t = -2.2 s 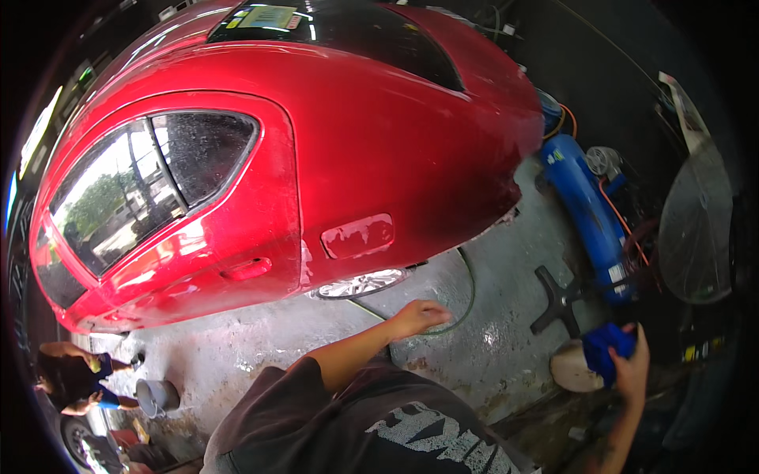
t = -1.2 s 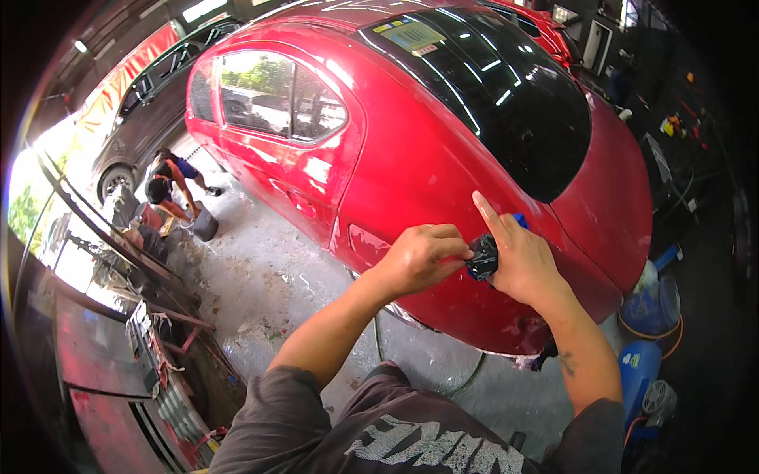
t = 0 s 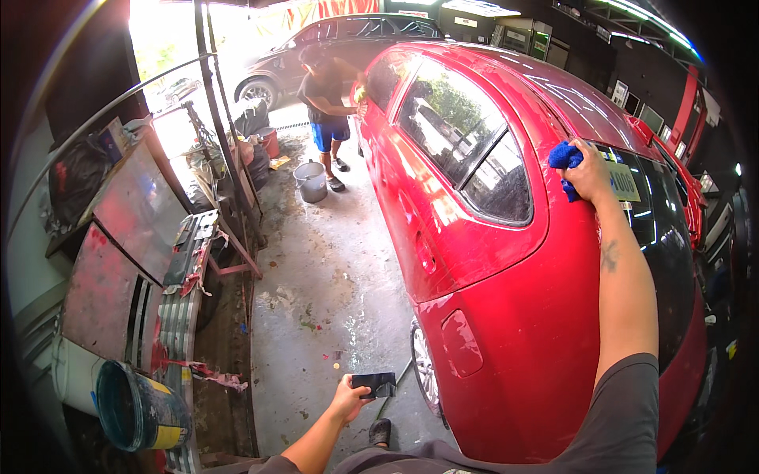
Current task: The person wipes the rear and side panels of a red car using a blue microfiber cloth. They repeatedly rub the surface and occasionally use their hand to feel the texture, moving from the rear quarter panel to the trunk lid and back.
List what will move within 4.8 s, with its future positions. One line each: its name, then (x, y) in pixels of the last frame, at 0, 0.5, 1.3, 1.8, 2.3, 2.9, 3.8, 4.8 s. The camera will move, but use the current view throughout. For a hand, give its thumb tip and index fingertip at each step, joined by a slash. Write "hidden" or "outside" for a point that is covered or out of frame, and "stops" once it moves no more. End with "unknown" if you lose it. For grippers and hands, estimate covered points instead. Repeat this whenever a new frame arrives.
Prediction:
blue microfiber cloth: (566, 164) (598, 324) (604, 401) (605, 402) (619, 392) (610, 396) stops
black sanding block: (372, 385) (471, 308) (570, 379) (579, 374) (576, 372) hidden hidden hidden
left hand: (370, 388)/(364, 379) (469, 321)/(477, 304) (567, 400)/(573, 370) (574, 402)/(583, 370) (571, 399)/(580, 367) (577, 243)/(573, 212) (567, 185)/(548, 152) (565, 262)/(545, 223)
right hand: (563, 168)/(570, 146) (597, 334)/(609, 314) (593, 408)/(613, 391) (592, 412)/(614, 395) (605, 403)/(628, 387) (597, 408)/(618, 392) stops

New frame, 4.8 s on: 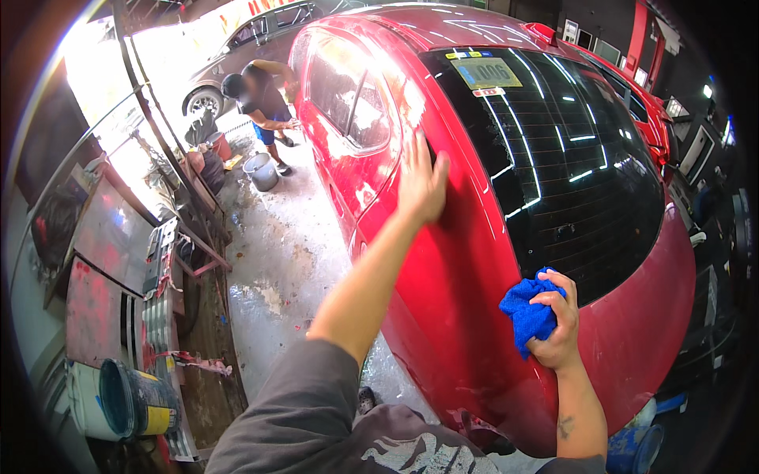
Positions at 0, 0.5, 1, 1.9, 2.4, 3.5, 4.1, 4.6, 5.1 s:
blue microfiber cloth: (530, 310) (539, 314) (540, 315) (539, 314) (529, 307) (556, 293) (555, 302) (551, 313) (549, 307)
black sanding block: hidden hidden hidden (464, 251) (474, 269) hidden hidden hidden hidden
left hand: (451, 177)/(421, 145) (474, 203)/(440, 168) (462, 282)/(437, 227) (488, 306)/(468, 254) (491, 311)/(474, 265) (517, 309)/(490, 266) (494, 212)/(459, 169) (423, 59)/(397, 56) (467, 141)/(435, 116)
right hand: (523, 330)/(535, 306) (529, 334)/(544, 310) (527, 336)/(544, 312) (528, 334)/(543, 310) (522, 323)/(540, 299) (543, 298)/(570, 281) (542, 306)/(568, 289) (536, 322)/(560, 305) (532, 316)/(558, 297)

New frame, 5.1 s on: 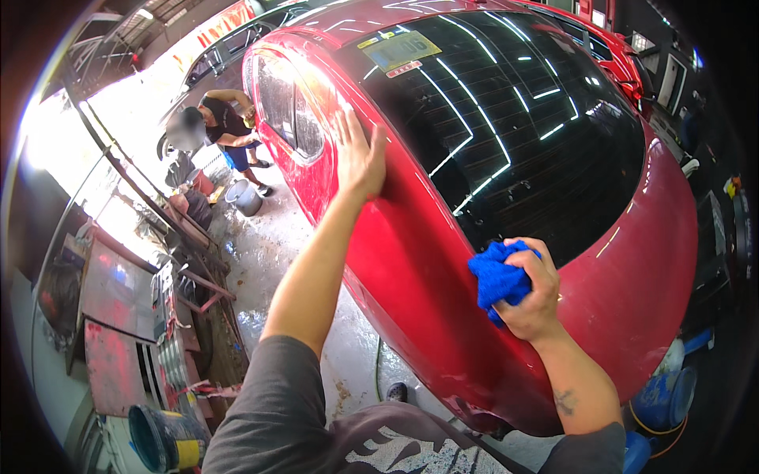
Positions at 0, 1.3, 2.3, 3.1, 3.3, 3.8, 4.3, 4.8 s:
blue microfiber cloth: (502, 276) (522, 230) (512, 280) (505, 265) (506, 257) (504, 257) (504, 279) (503, 282)
left hand: (376, 126)/(343, 111) (486, 275)/(445, 240) (345, 55)/(315, 53) (383, 95)/(336, 83) (439, 177)/(384, 148) (443, 188)/(389, 158) (362, 63)/(324, 60) (330, 41)/(309, 41)
right hand: (487, 289)/(507, 264) (510, 240)/(537, 215) (497, 302)/(517, 276) (494, 279)/(513, 250) (494, 269)/(516, 239) (491, 271)/(515, 238) (494, 295)/(511, 272) (491, 303)/(508, 279)

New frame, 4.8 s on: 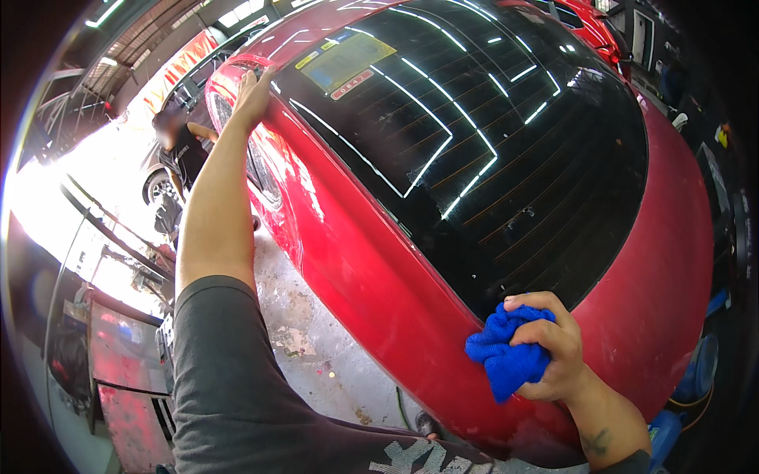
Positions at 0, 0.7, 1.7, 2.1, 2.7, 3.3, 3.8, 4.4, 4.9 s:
blue microfiber cloth: (510, 348) (500, 338) (516, 341) (514, 346) (507, 345) (490, 339) (499, 339) (511, 342) (509, 341)
black sanding block: hidden hidden hidden hidden hidden (422, 327) (343, 221) hidden hidden
left hand: (272, 66)/(252, 71) (390, 199)/(321, 176) (309, 105)/(273, 106) (276, 79)/(254, 70) (273, 90)/(259, 92) (449, 344)/(400, 307) (368, 229)/(323, 206) (272, 80)/(253, 90) (291, 106)/(262, 112)
right hand: (497, 371)/(515, 346) (489, 349)/(512, 319) (503, 355)/(520, 328) (501, 368)/(515, 344) (499, 360)/(511, 335) (481, 348)/(497, 316) (490, 350)/(505, 321) (497, 361)/(516, 338) (500, 356)/(512, 331)

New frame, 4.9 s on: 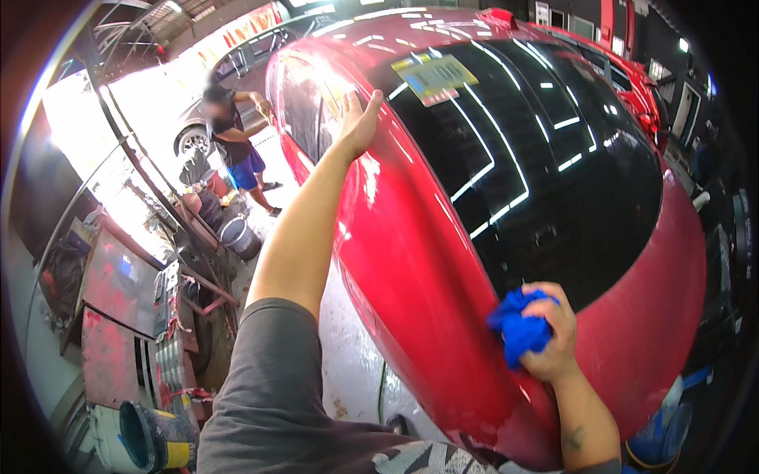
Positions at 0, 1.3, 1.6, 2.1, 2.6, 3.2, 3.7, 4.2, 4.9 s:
blue microfiber cloth: (522, 325) (560, 350) (594, 334) (564, 379) (597, 328) (593, 329) (595, 330) (588, 338) (587, 338)
black sanding block: hidden (485, 381) (496, 357) (488, 357) (505, 377) (500, 347) (492, 365) (440, 312) hidden
left hand: (378, 95)/(344, 94) (528, 397)/(498, 367) (538, 382)/(510, 346) (531, 386)/(510, 345) (555, 392)/(519, 353) (548, 375)/(515, 335) (545, 363)/(499, 334) (512, 317)/(452, 289) (513, 309)/(457, 271)
right hand: (511, 339)/(527, 315) (547, 373)/(559, 338) (578, 346)/(593, 321) (560, 384)/(574, 357) (584, 330)/(599, 313) (583, 330)/(595, 311) (583, 333)/(594, 312) (576, 342)/(590, 320) (574, 344)/(588, 323)

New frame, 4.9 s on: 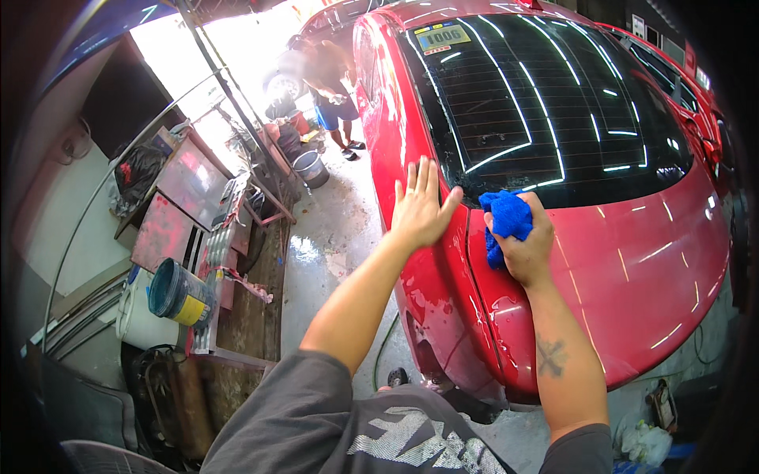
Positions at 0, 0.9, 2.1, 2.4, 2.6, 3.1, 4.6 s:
blue microfiber cloth: (505, 220) (504, 250) (494, 231) (497, 233) (504, 246) (506, 252) (467, 231)
left hand: (459, 196)/(427, 163) (421, 56)/(402, 49) (454, 186)/(421, 157) (434, 110)/(407, 95) (421, 72)/(401, 63) (414, 39)/(396, 36) (457, 293)/(428, 253)
right hand: (488, 217)/(507, 207) (491, 256)/(508, 239) (489, 240)/(500, 214) (488, 246)/(502, 218) (489, 256)/(508, 229) (485, 264)/(510, 242) (469, 240)/(473, 208)

